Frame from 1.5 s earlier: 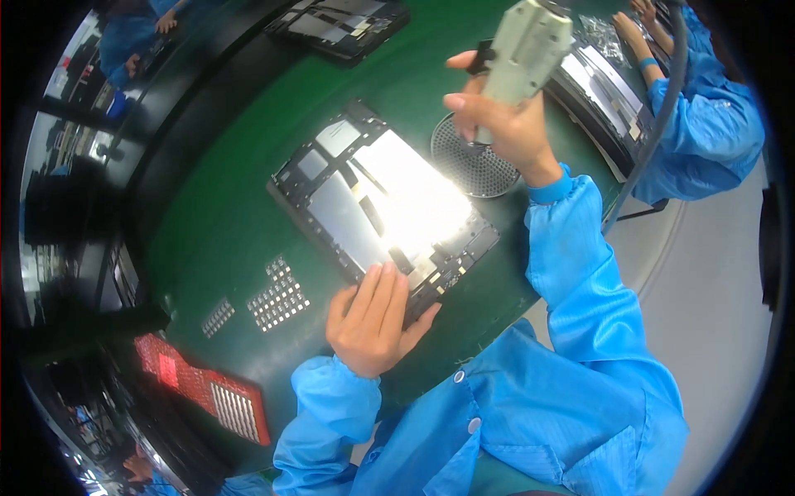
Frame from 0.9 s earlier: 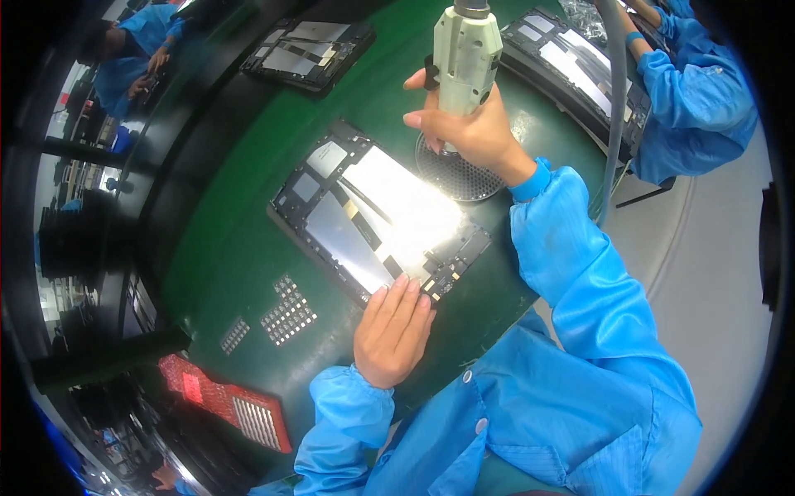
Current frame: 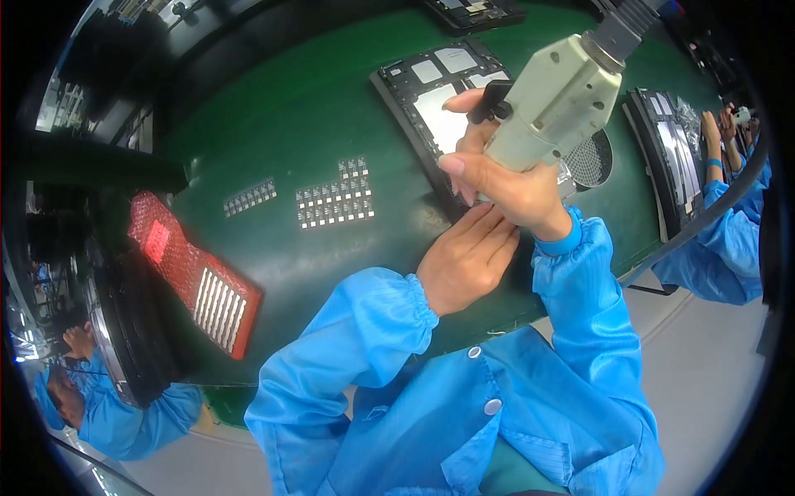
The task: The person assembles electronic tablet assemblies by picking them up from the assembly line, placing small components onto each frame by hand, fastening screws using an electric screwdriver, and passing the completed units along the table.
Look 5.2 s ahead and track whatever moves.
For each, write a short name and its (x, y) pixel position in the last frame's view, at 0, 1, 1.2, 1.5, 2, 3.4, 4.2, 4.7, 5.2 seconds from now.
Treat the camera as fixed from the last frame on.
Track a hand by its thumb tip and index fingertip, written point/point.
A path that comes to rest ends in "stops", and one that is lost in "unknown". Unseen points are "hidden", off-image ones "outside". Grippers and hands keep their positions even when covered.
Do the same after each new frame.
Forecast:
pale green electric screwdriver: (555, 102) (650, 128) (629, 190) (598, 187) (530, 90) (645, 92) (632, 82) (623, 78) (676, 116)
black tablet assembly with silver panel: (457, 118) (457, 118) (487, 149) (450, 162) (277, 62) (205, 90) stops
black tablet assembly with silver panel: (475, 10) (475, 10) (475, 10) (475, 10) hidden (478, 100) (469, 159) (486, 164) (469, 151)
left hand: (497, 254)/(510, 230) (443, 266)/(461, 245) (373, 262)/(373, 231) (396, 228)/(395, 212) (237, 79)/(251, 84) (416, 180)/(437, 132) (523, 268)/(543, 257) (469, 295)/(482, 251) (447, 246)/(452, 206)
right hand: (448, 160)/(450, 100) (592, 194)/(566, 116) (591, 252)/(565, 194) (571, 265)/(545, 206) (512, 158)/(496, 104) (592, 109)/(597, 93) (583, 89)/(587, 72) (582, 90)/(586, 73) (617, 101)/(617, 71)

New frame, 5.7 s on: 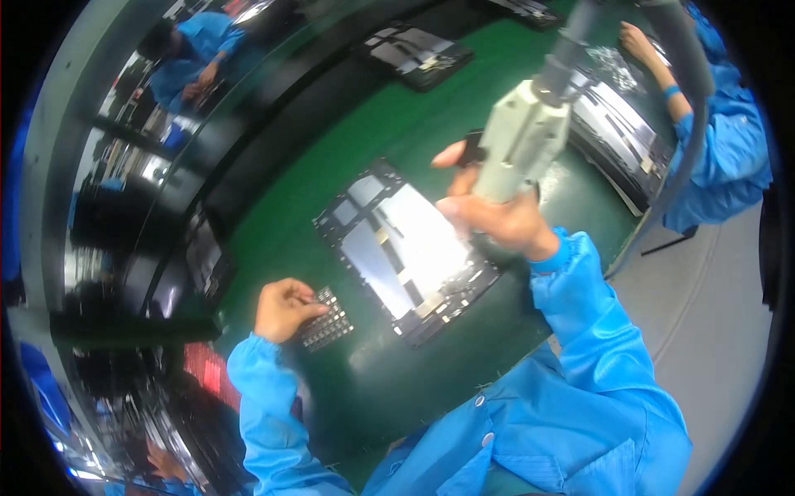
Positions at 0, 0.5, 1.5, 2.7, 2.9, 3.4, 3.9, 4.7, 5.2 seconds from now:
pale green electric screwdriver: (522, 139) (538, 135) (532, 158) (376, 225) (337, 228) (594, 100) (542, 93) (565, 98) (439, 187)
wide panel of small circuit boards: (325, 324) (333, 307) (327, 311) stops
left hand: (325, 307)/(313, 292) (333, 298)/(329, 291) (424, 333)/(398, 305) (447, 325)/(419, 293) (435, 328)/(413, 296) (445, 322)/(439, 297) (447, 329)/(440, 301) (457, 310)/(458, 299) (461, 313)/(464, 296)
right hand: (451, 199)/(449, 156) (461, 190)/(456, 145) (461, 212)/(451, 159) (354, 283)/(345, 248) (337, 283)/(333, 237) (526, 128)/(532, 108) (488, 136)/(488, 104) (486, 142)/(489, 108) (376, 268)/(365, 224)

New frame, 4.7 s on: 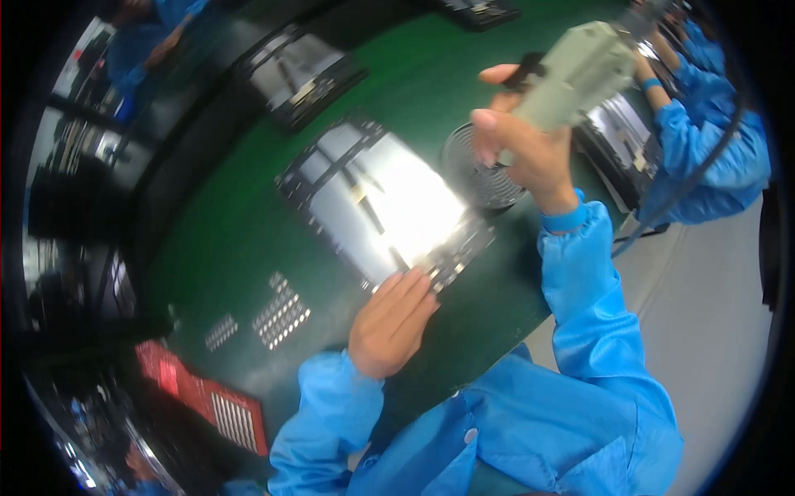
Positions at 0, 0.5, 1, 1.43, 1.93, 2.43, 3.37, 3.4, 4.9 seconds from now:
pale green electric screwdriver: (578, 77) (420, 170) (411, 192) (425, 194) (568, 238) (583, 223) (481, 160) (480, 161) (510, 126)
black tablet assembly with silver panel: (383, 205) (383, 205) (383, 205) (383, 205) (383, 205) (321, 253) (151, 197) stops
wide panel of small circuit boards: (281, 315) (281, 315) (281, 315) (281, 315) (281, 315) (281, 315) (281, 315) (281, 315) (299, 316)
left hand: (428, 306)/(431, 295) (434, 310)/(437, 291) (437, 314)/(439, 292) (426, 314)/(431, 294) (354, 326)/(341, 296) (297, 298)/(289, 281) (225, 197)/(203, 165) (237, 195)/(218, 153) (297, 296)/(277, 276)
right hand: (477, 116)/(481, 76) (336, 269)/(321, 214) (344, 275)/(327, 233) (346, 280)/(330, 228) (549, 315)/(498, 289) (547, 311)/(497, 303) (448, 245)/(408, 196) (445, 242)/(410, 193) (470, 205)/(449, 152)

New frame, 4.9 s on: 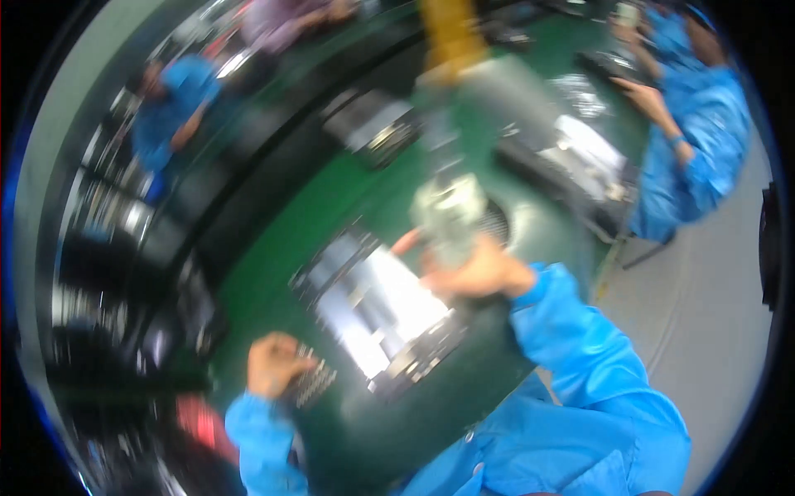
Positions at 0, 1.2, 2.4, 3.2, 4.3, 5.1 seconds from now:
pale green electric screwdriver: (450, 217) (448, 222) (434, 184) (460, 183) (323, 302) (336, 312)
wide panel of small circuit boards: (312, 379) (295, 373) stops
left hand: (311, 364)/(294, 348) (385, 364)/(375, 366) (321, 376)/(314, 372) (354, 371)/(348, 366) (383, 381)/(367, 359) (386, 380)/(372, 360)
right hand: (420, 290)/(402, 249) (399, 277)/(394, 236) (390, 245)/(392, 220) (408, 230)/(401, 189) (303, 357)/(286, 326) (314, 360)/(299, 331)

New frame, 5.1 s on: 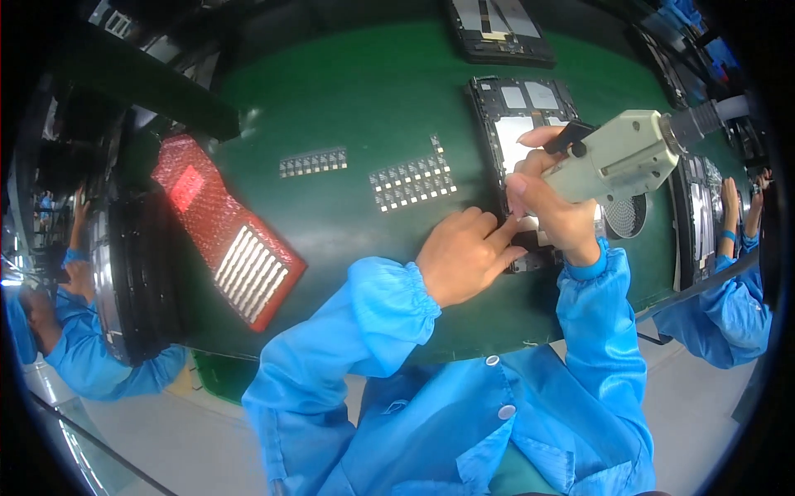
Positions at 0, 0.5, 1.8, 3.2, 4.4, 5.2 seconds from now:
pale green electric screwdriver: (615, 157) (707, 171) (710, 174) (620, 191) (640, 198) (592, 119)
black tablet assembly with silver panel: (534, 161) (534, 161) (534, 161) (534, 161) (455, 18) (357, 22)
black tablet assembly with silver panel: (499, 31) (499, 31) (499, 31) (499, 31) (499, 31) (292, 7)
wide panel of small circuit boards: (412, 181) (394, 186) (370, 171) stops
left hand: (513, 254)/(515, 224) (417, 162)/(402, 135) (489, 272)/(485, 253) (418, 155)/(421, 144) (449, 61)/(455, 47) (257, 24)/(259, 0)
right hand: (510, 179)/(518, 137) (648, 166)/(653, 132) (648, 150)/(656, 126) (522, 203)/(532, 165) (567, 194)/(584, 148) (573, 163)/(587, 140)

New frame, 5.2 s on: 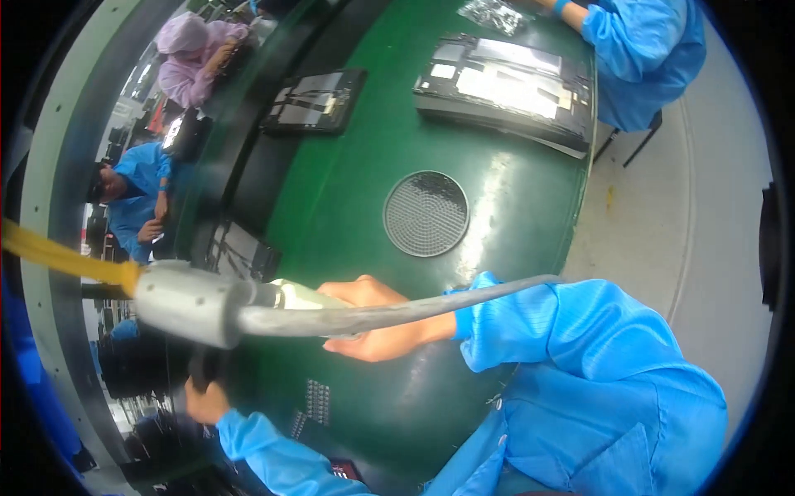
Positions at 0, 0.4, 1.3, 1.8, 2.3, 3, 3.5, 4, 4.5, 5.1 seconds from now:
pale green electric screwdriver: (304, 304) (309, 239) (376, 144) (394, 130) (383, 166) (310, 306) (329, 317) (324, 274) (390, 121) (374, 145)
black tablet assembly with silver panel: (205, 363) (307, 364) (376, 305) stops
wide panel of small circuit boards: (318, 401) (318, 401) (318, 401) (318, 401) (318, 401) (318, 401) (318, 401) (318, 401) (347, 394) (343, 394)
left hand: (206, 387)/(191, 375) (304, 417)/(281, 412) (353, 373)/(340, 362) (382, 385)/(379, 381) (389, 362)/(385, 362) (408, 370)/(394, 358) (394, 379)/(379, 365) (341, 401)/(316, 398) (338, 412)/(317, 400) (334, 415)/(322, 408)
right hand: (329, 346)/(319, 319) (332, 310)/(313, 272) (361, 216)/(355, 193) (365, 207)/(351, 175) (358, 236)/(334, 195) (324, 373)/(301, 344) (338, 373)/(321, 352) (323, 325)/(295, 280) (366, 197)/(351, 161) (361, 217)/(354, 194)

